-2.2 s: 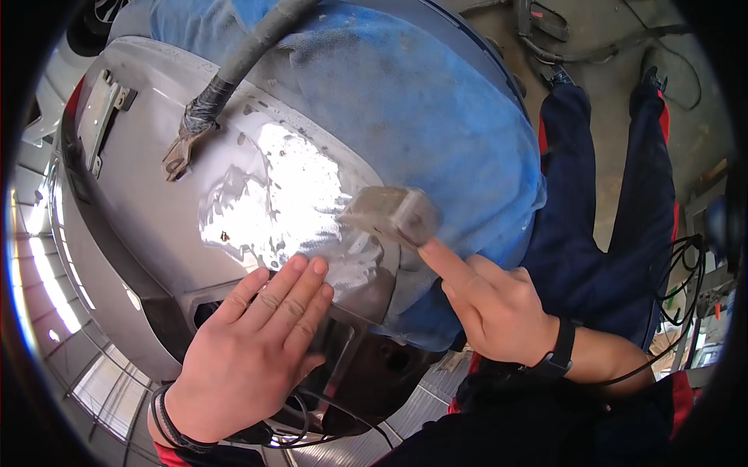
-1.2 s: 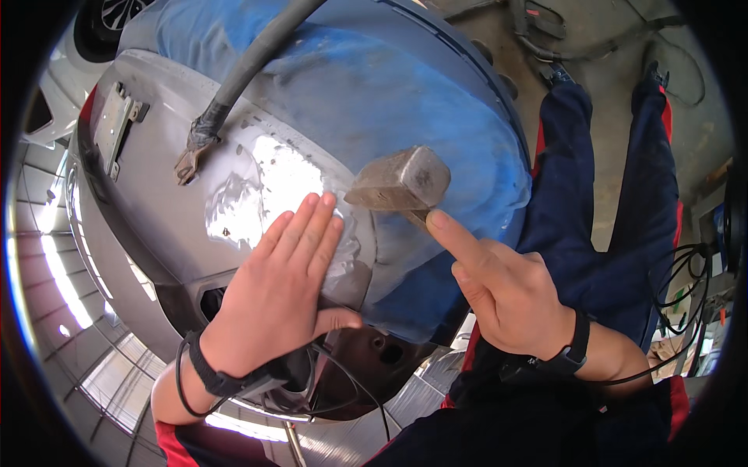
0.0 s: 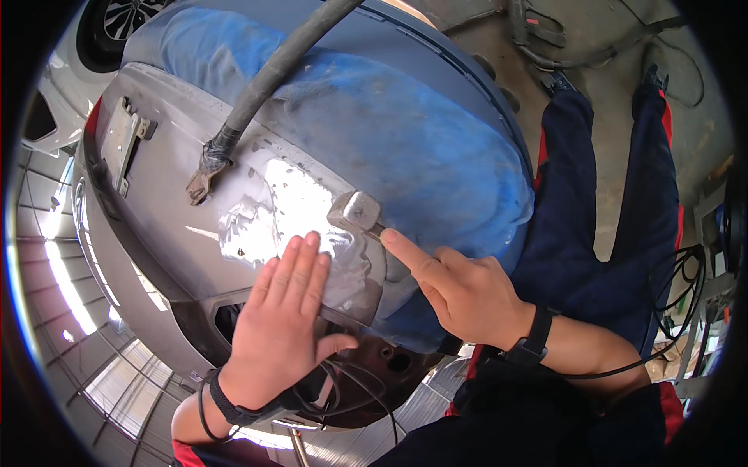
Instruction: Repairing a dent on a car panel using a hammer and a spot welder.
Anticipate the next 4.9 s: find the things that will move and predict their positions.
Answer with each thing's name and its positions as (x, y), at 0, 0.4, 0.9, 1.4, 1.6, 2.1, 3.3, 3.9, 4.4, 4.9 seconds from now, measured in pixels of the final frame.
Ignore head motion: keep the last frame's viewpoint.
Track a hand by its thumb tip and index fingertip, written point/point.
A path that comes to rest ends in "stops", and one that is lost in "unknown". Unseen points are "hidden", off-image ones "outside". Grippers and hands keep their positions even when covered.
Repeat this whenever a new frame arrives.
metal body hammer: (376, 229) (360, 227) (368, 201) (396, 177) (371, 201) (341, 196) (337, 189) (375, 274) (350, 351) (402, 219)
left hand: (351, 348)/(318, 257) (350, 359)/(321, 268) (334, 326)/(298, 225) (336, 314)/(304, 217) (322, 271)/(283, 180) (318, 301)/(292, 209) (342, 357)/(344, 287) (311, 343)/(249, 267) (266, 342)/(278, 317) (341, 345)/(328, 269)
right hand: (428, 278)/(394, 237) (419, 276)/(375, 233) (424, 261)/(391, 210) (455, 246)/(428, 192) (436, 264)/(399, 213) (401, 253)/(362, 199) (405, 244)/(358, 197) (424, 299)/(421, 267) (461, 374)/(446, 354) (470, 286)/(481, 287)

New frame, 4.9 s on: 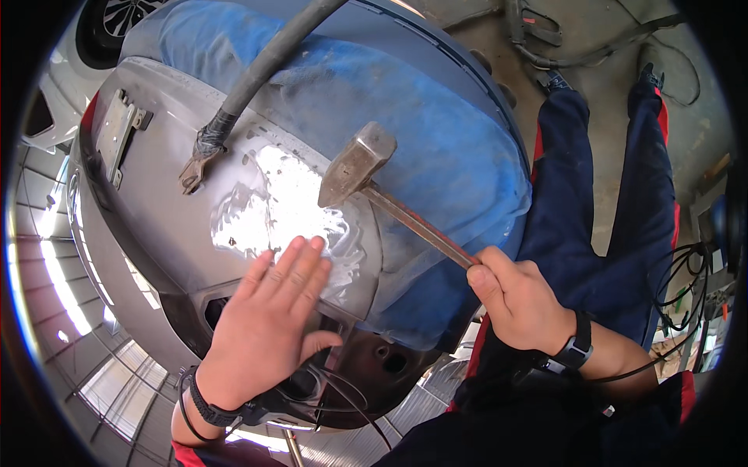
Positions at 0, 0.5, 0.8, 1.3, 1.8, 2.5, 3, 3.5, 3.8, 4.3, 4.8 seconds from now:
metal body hammer: (397, 208) (385, 243) (389, 251) (390, 240) (384, 251) (389, 242) (383, 241) (381, 238) (389, 236) (429, 228) (423, 237)
left hand: (334, 341)/(321, 260) (353, 360)/(337, 281) (346, 365)/(332, 298) (345, 368)/(309, 293) (351, 367)/(319, 289) (353, 362)/(319, 294) (363, 373)/(354, 325) (379, 365)/(361, 292) (384, 369)/(358, 294) unknown
right hand: (469, 277)/(480, 279) (458, 294)/(475, 290) (458, 296)/(474, 292) (458, 295)/(476, 290) (456, 303)/(476, 296) (457, 296)/(478, 292) (458, 297)/(480, 294) (461, 299)/(484, 296) (469, 295)/(491, 291) (505, 293)/(523, 289) (501, 295)/(520, 294)

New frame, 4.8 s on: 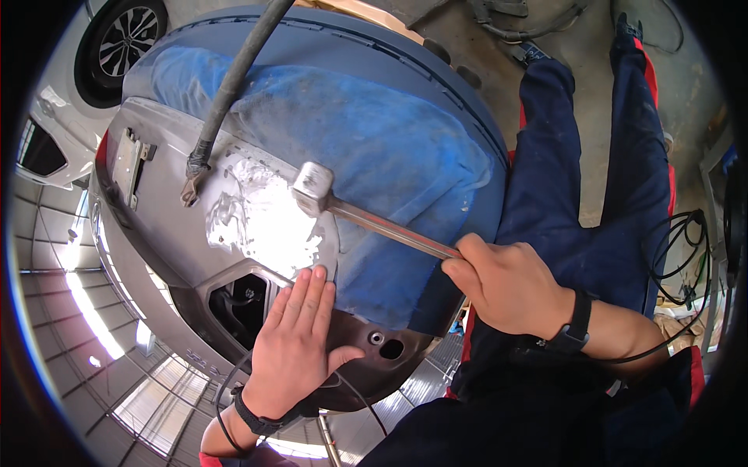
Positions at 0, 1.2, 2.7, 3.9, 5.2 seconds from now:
metal body hammer: (365, 218) (367, 279) (419, 277) (395, 277) (393, 277)
left hand: (362, 353)/(323, 286) (331, 333)/(287, 277) (315, 334)/(291, 281) (313, 325)/(291, 276) (280, 306)/(281, 300)
right hand: (449, 269)/(475, 268) (436, 306)/(458, 297) (456, 307)/(468, 298) (451, 311)/(469, 300) (449, 308)/(468, 300)

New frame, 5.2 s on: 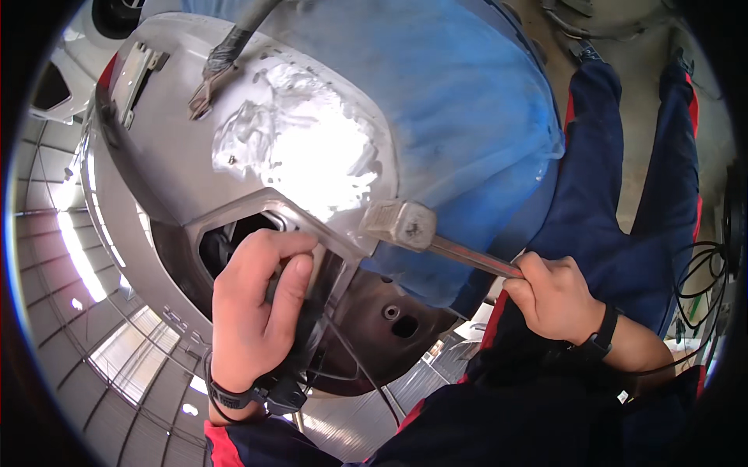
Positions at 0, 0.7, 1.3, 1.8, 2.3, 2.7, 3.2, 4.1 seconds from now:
metal body hammer: (439, 244) (455, 260) (473, 247) (430, 253) (407, 235) (419, 231) (439, 231) (452, 246)
left hand: (303, 263)/(303, 255) (280, 335)/(264, 341) (230, 374)/(224, 379) (159, 315)/(121, 267) (139, 301)/(129, 279) (141, 282)/(130, 275) stops
right hand: (501, 289)/(522, 282) (503, 290)/(525, 284) (519, 280)/(538, 275) (507, 282)/(527, 273) (499, 273)/(515, 266) (500, 278)/(520, 268) (507, 281)/(526, 272) (505, 282)/(528, 277)

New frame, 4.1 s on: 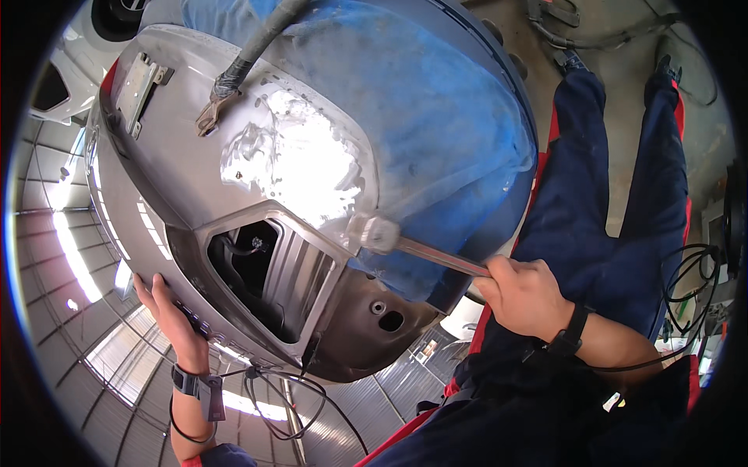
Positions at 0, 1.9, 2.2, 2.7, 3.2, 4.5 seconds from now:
left hand: (152, 279)/(140, 273) (225, 263)/(183, 265) (391, 317)/(347, 270) (484, 335)/(477, 301) (539, 375)/(541, 295) unknown
right hand: (476, 278)/(497, 275) (715, 148)/(715, 151) unknown

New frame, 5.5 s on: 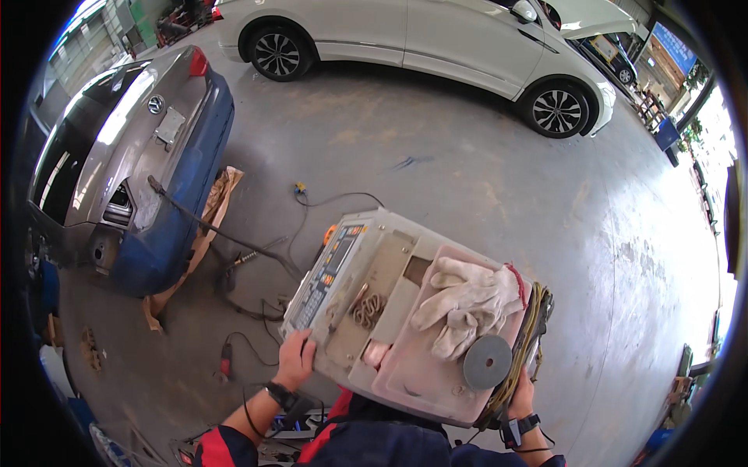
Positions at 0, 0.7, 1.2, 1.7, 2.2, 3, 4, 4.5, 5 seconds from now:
grey spot welder machine on cart: (415, 321) (415, 293) (411, 293) (368, 286) (365, 301) (371, 336) (365, 337) (372, 328) (366, 325)
left hand: (314, 345)/(309, 333) (302, 312)/(302, 308) (305, 322)/(307, 318) (328, 377)/(312, 367) (447, 421)/(438, 421) (461, 426)/(451, 418) (482, 403)/(481, 398) (502, 359)/(500, 355) (518, 329)/(515, 326)
right hand: (526, 365)/(509, 366) (516, 357)/(499, 358) (516, 357)/(500, 358) (523, 413)/(513, 408) (562, 326)/(556, 320) (540, 305)/(535, 315) (504, 307)/(499, 312) (505, 239)/(499, 245) (476, 233)/(470, 237)

